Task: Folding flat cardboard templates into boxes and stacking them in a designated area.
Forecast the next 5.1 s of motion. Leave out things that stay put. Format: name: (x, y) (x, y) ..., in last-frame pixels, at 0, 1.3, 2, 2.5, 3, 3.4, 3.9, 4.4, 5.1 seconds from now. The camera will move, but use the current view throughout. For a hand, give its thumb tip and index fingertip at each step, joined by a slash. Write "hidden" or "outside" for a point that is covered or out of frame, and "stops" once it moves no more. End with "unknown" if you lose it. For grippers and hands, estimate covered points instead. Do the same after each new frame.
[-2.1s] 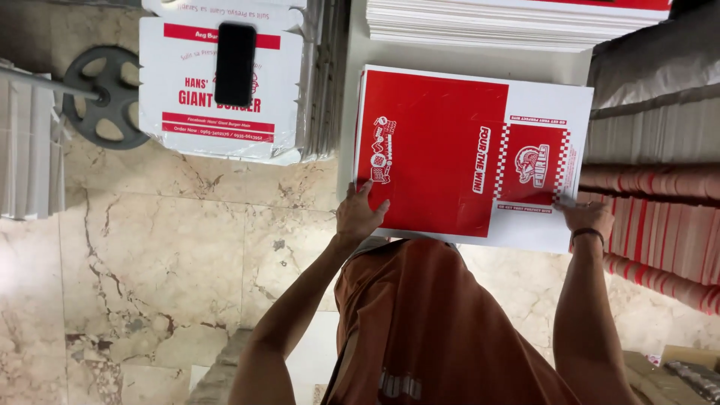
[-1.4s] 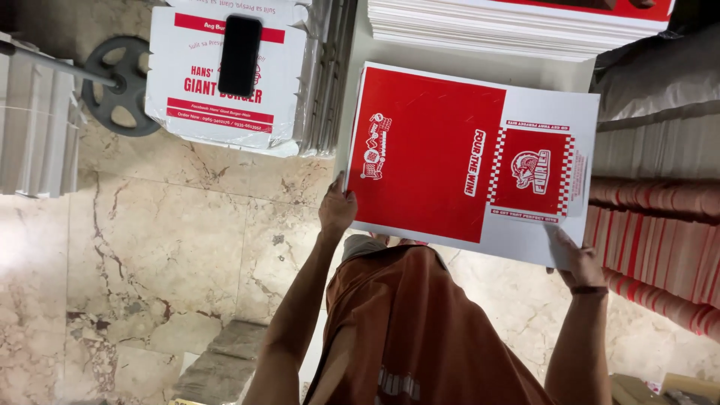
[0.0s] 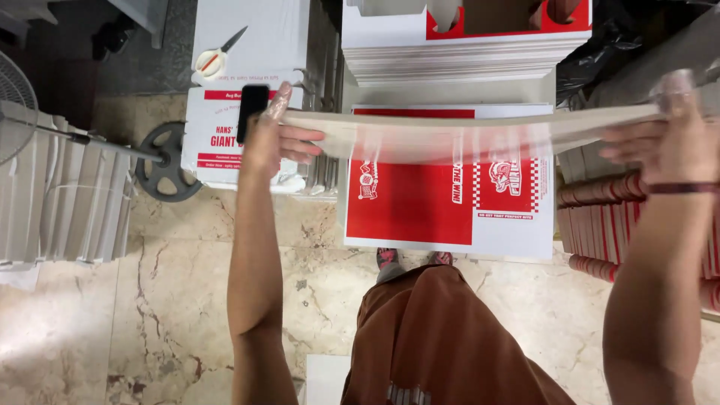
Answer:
bunch of red and white die-cut box templates: (461, 137) (427, 194) (434, 200) (442, 199) (440, 185) (445, 186) (456, 195) (446, 186) (455, 187)
left hand: (285, 86)/(285, 98) (495, 232)/(492, 187) (482, 222)/(512, 188) (468, 226)/(495, 182) (455, 216)/(490, 200) (456, 249)/(490, 219) (464, 235)/(487, 214) (447, 251)/(473, 212) (402, 265)/(425, 225)
right hand: (681, 75)/(642, 94) (519, 253)/(514, 252) (524, 157)/(526, 175) (512, 130)/(531, 150) (611, 220)/(599, 236) (481, 240)/(483, 239) (493, 246)/(494, 252) (471, 247)/(480, 241) (412, 256)/(412, 276)

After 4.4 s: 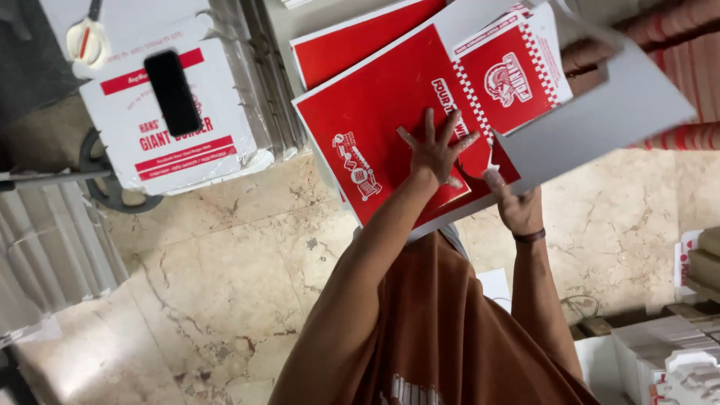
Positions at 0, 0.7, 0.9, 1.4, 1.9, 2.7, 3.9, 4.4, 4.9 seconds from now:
bunch of red and white die-cut box templates: (439, 113) (448, 108) (460, 110) (458, 110) (455, 113) (449, 148) (404, 142) (412, 136) (405, 131)
left hand: (459, 185)/(477, 133) (413, 214)/(426, 163) (427, 206)/(444, 158) (421, 197)/(439, 153) (382, 170)/(417, 130) (375, 195)/(354, 184) (509, 168)/(510, 121) (498, 158)/(501, 136) (487, 161)/(516, 132)
right hand: (487, 177)/(495, 165) (422, 203)/(426, 219) (439, 209)/(441, 204) (437, 202)/(439, 217) (414, 232)/(424, 213) (497, 197)/(506, 195) (526, 161)/(505, 164) (515, 168)/(511, 184) (513, 162)/(518, 180)

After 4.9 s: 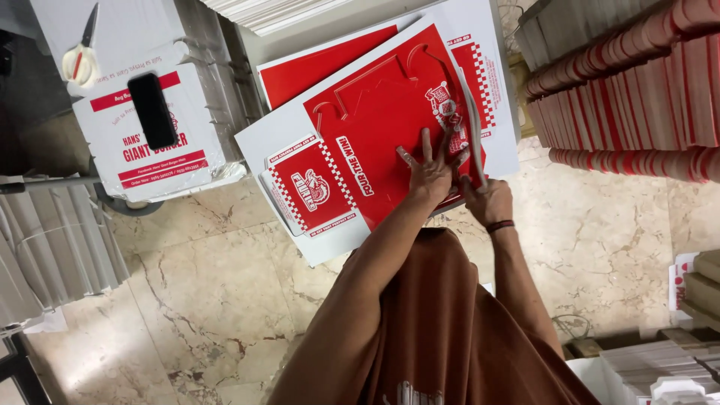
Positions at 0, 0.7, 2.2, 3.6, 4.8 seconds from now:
bunch of red and white die-cut box templates: (366, 146) (377, 142) (385, 139) (392, 141) (392, 142)
left hand: (443, 178)/(470, 150) (419, 183)/(433, 159) (281, 217)/(256, 213) (276, 181)/(274, 181) (183, 116)/(195, 131)
right hand: (468, 179)/(474, 196) (479, 181)/(463, 192) (402, 251)/(406, 262) (475, 112)/(496, 113) outside

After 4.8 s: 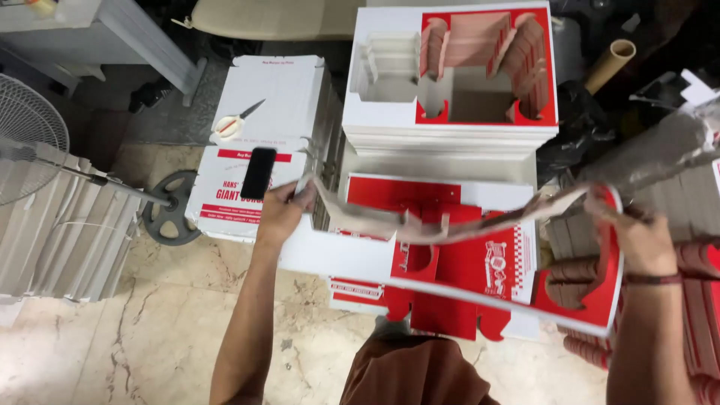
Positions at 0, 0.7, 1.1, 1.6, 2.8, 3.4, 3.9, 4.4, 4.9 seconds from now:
bunch of red and white die-cut box templates: (428, 270) (428, 270) (428, 270) (428, 270) (433, 241) (405, 239) (527, 271) outside outside
bunch of red and white cardboard offcut frames: (456, 247) (453, 67) (439, 65) stops
left hand: (313, 186)/(314, 199) (355, 76)/(349, 80) (372, 143)/(393, 95) (370, 127)/(392, 87) (319, 233)/(320, 222) (329, 219)/(327, 196) (406, 189)/(401, 165) outside (712, 165)/outside
right hand: (589, 199)/(596, 207) (536, 62)/(554, 66) (534, 166)/(538, 120) (535, 145)/(535, 111) (509, 286)/(510, 275) (487, 294)/(478, 280) (596, 367)/(611, 361) outside outside

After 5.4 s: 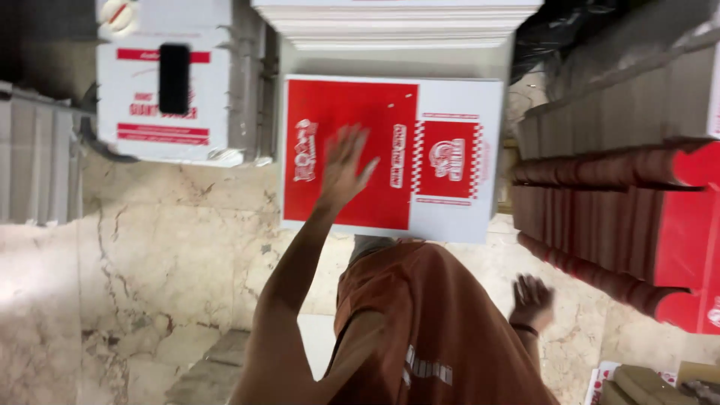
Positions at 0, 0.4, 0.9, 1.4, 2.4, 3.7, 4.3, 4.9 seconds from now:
bunch of red and white printed cardboard sheets: (391, 158) (391, 158) (391, 158) (391, 158) (390, 149) (405, 147) (393, 153) (398, 151)
left hand: (376, 160)/(366, 131) (394, 224)/(391, 192) (393, 113)/(383, 87) (507, 130)/(508, 105) (296, 189)/(280, 170) (280, 193)/(278, 175) (281, 196)/(282, 185) (307, 219)/(272, 193)
right hand: (553, 289)/(535, 278) (515, 208)/(501, 204) (536, 174)/(518, 169) (545, 97)/(528, 93) (556, 211)/(518, 215) (479, 193)/(500, 205) (475, 207)/(474, 205) (460, 204)/(465, 200)

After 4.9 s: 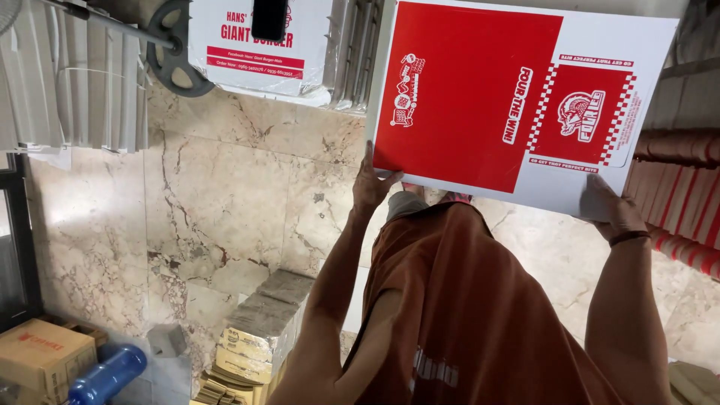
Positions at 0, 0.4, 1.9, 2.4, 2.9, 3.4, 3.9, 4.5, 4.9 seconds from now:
bunch of red and white printed cardboard sheets: (518, 107) (516, 106) (493, 115) (495, 113) (496, 112) (503, 116) (478, 139) (489, 131) (527, 69)
left hand: (403, 174)/(367, 141) (365, 155)/(362, 149) (378, 141)/(365, 130) (389, 145)/(373, 130) (392, 146)/(378, 132) (375, 142)/(367, 126) (351, 163)/(360, 160) (314, 148)/(331, 142) outside
right hand: (591, 177)/(592, 174) (589, 176)/(597, 176) (597, 177)/(625, 182) (587, 178)/(603, 188) (596, 182)/(608, 186) (603, 183)/(606, 174) (542, 215)/(540, 213) (674, 219)/(661, 214) outside

